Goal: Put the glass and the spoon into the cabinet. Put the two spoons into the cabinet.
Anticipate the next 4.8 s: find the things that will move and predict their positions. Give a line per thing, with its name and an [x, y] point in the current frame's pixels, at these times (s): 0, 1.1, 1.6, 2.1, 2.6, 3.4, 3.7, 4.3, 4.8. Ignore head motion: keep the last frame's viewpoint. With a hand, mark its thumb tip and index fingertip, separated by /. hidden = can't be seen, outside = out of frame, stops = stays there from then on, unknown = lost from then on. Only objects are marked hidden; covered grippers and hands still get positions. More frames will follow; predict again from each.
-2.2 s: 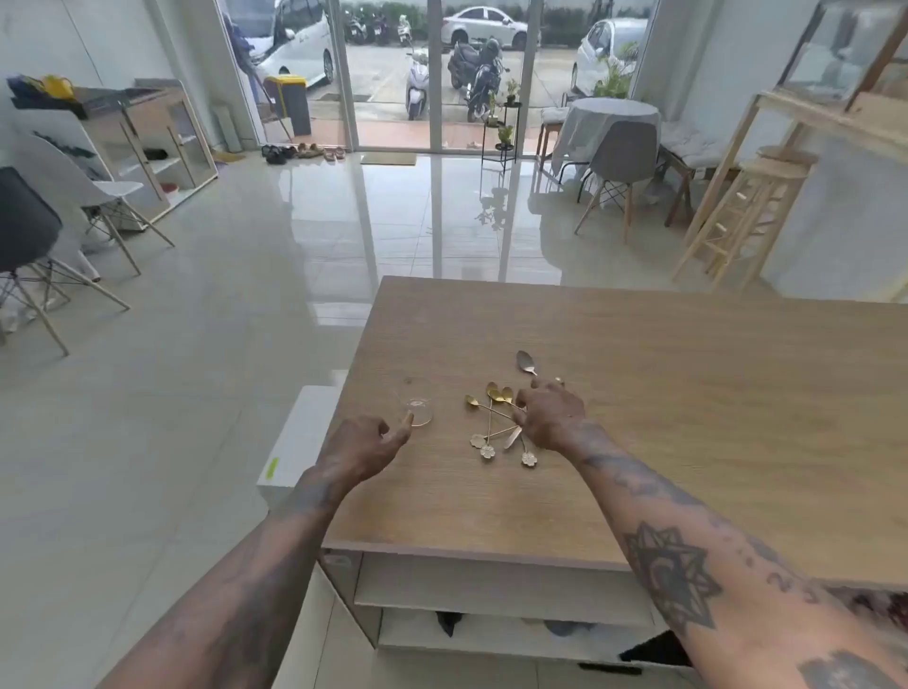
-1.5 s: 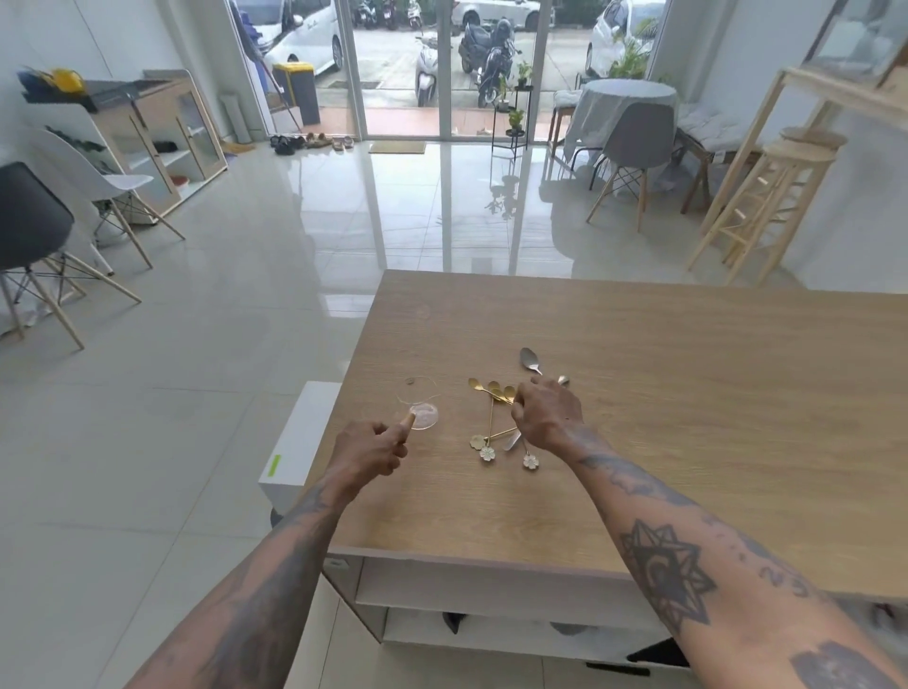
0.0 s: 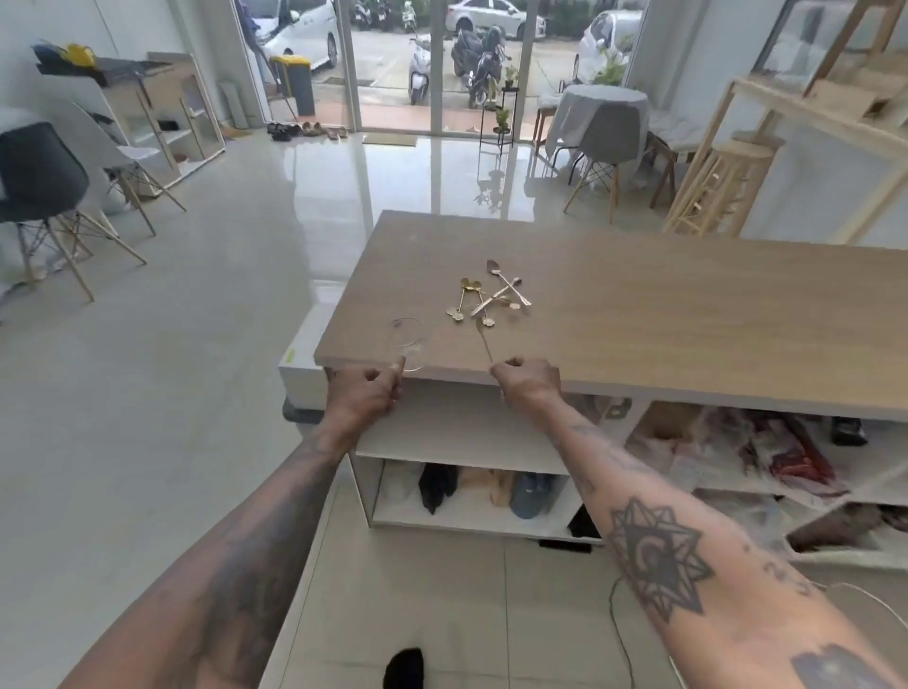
small clear glass with wooden handle: [410, 357] [381, 415] stops
gold flower-handled spoon: [485, 344] [408, 429] stops
left hand: [406, 360]/[403, 388] [379, 430]/[379, 454] [377, 440]/[377, 445] [366, 451]/[375, 452] [325, 332]/[332, 342] [436, 295]/[438, 301] [459, 304]/[453, 307] [462, 310]/[457, 309] [462, 313]/[460, 312]
right hand: [496, 366]/[491, 376] [413, 442]/[410, 447] [419, 446]/[411, 449] [456, 438]/[452, 437] [523, 337]/[517, 343] [506, 274]/[501, 274] [502, 285]/[495, 286] [504, 301]/[502, 307] [487, 303]/[493, 306]

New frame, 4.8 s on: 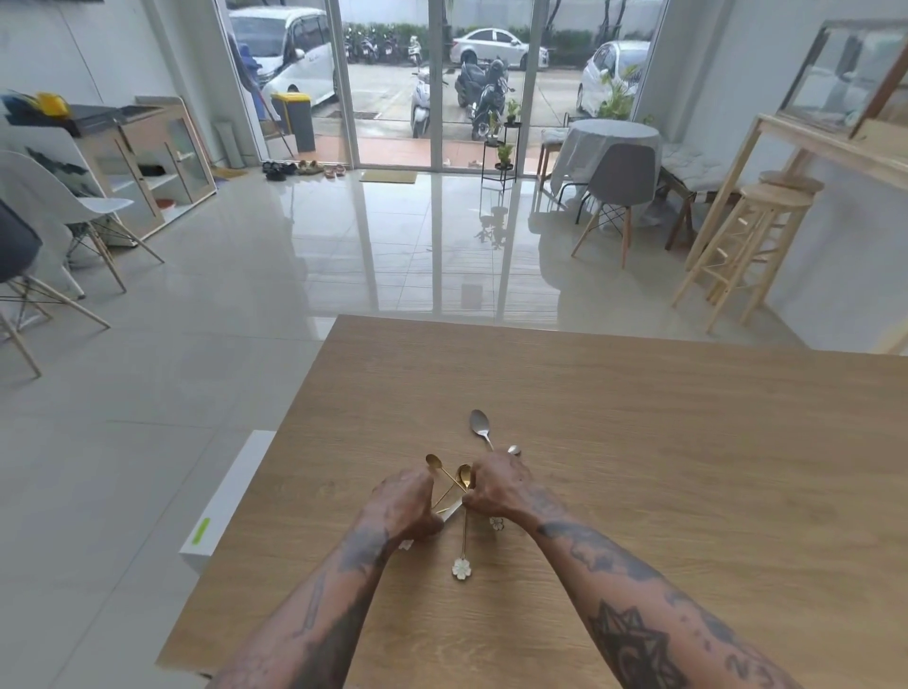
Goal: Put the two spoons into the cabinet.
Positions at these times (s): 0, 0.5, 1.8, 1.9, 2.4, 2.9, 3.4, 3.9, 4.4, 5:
pair of gold flower-handled spoons: [437, 507] [420, 499] [311, 460] [312, 461] [289, 519] outside outside outside [349, 662] outside
gold flower-handled spoon: [457, 482] [466, 451] [421, 486] [422, 492] [460, 522] outside outside outside [380, 681] outside
left hand: [430, 514]/[427, 515] [394, 516]/[382, 522] [325, 480]/[320, 508] [325, 482]/[325, 507] [316, 528]/[311, 572] outside outside outside [358, 657]/[349, 667] outside
right hand: [470, 493]/[480, 497] [484, 469]/[490, 482] [444, 502]/[448, 534] [442, 498]/[450, 532] [473, 517]/[469, 547] outside outside outside [401, 674]/outside outside

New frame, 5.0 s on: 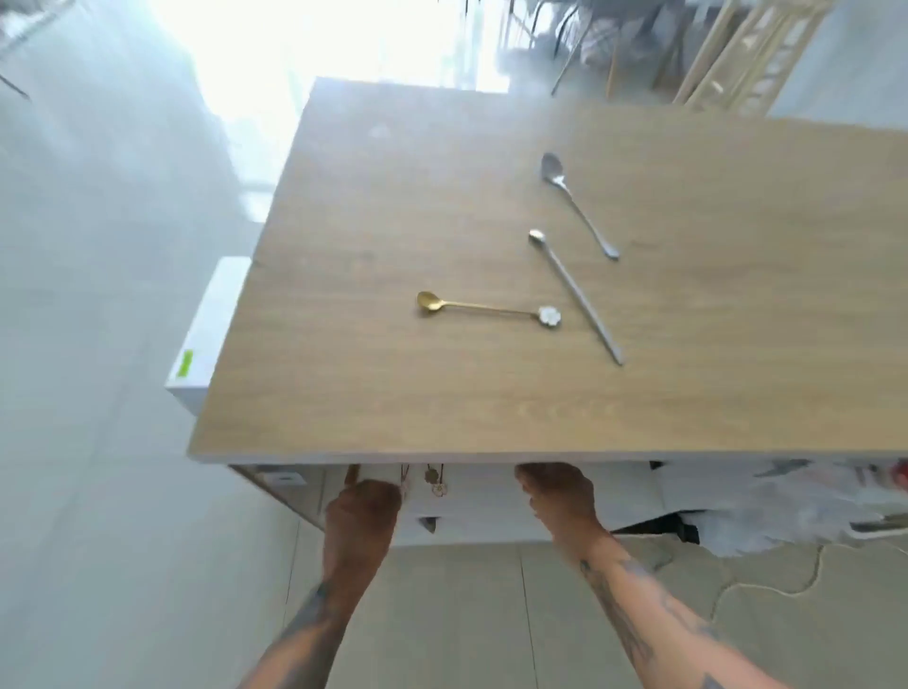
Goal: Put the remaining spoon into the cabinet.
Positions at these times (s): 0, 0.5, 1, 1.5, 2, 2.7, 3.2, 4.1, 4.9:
gold flower-handled spoon: [488, 308] [488, 308] [517, 290] [506, 253] [511, 226] [513, 214] [513, 248] [548, 631] [419, 439]
thin silver stirring spoon: [576, 296] [576, 296] [593, 273] [596, 199] [584, 200] [598, 206] [646, 248] [633, 631] [468, 448]
silver spoon with large bowl: [579, 206] [579, 206] [579, 206] [579, 206] [573, 191] [588, 198] [626, 222] [616, 603] [466, 440]
left hand: [391, 494]/[396, 508] [468, 442]/[450, 467] [519, 255]/[508, 291] [518, 238]/[526, 249] [526, 203]/[522, 222] [521, 197]/[523, 210] [522, 226]/[523, 241] [562, 641]/[573, 688] [413, 443]/[402, 436]
right hand: [520, 473]/[520, 483] [769, 399]/[775, 426] [611, 246]/[599, 260] [603, 174]/[596, 198] [592, 174]/[588, 188] [593, 186]/[611, 188] [635, 224]/[665, 225] [629, 630]/[649, 651] [466, 447]/[472, 443]

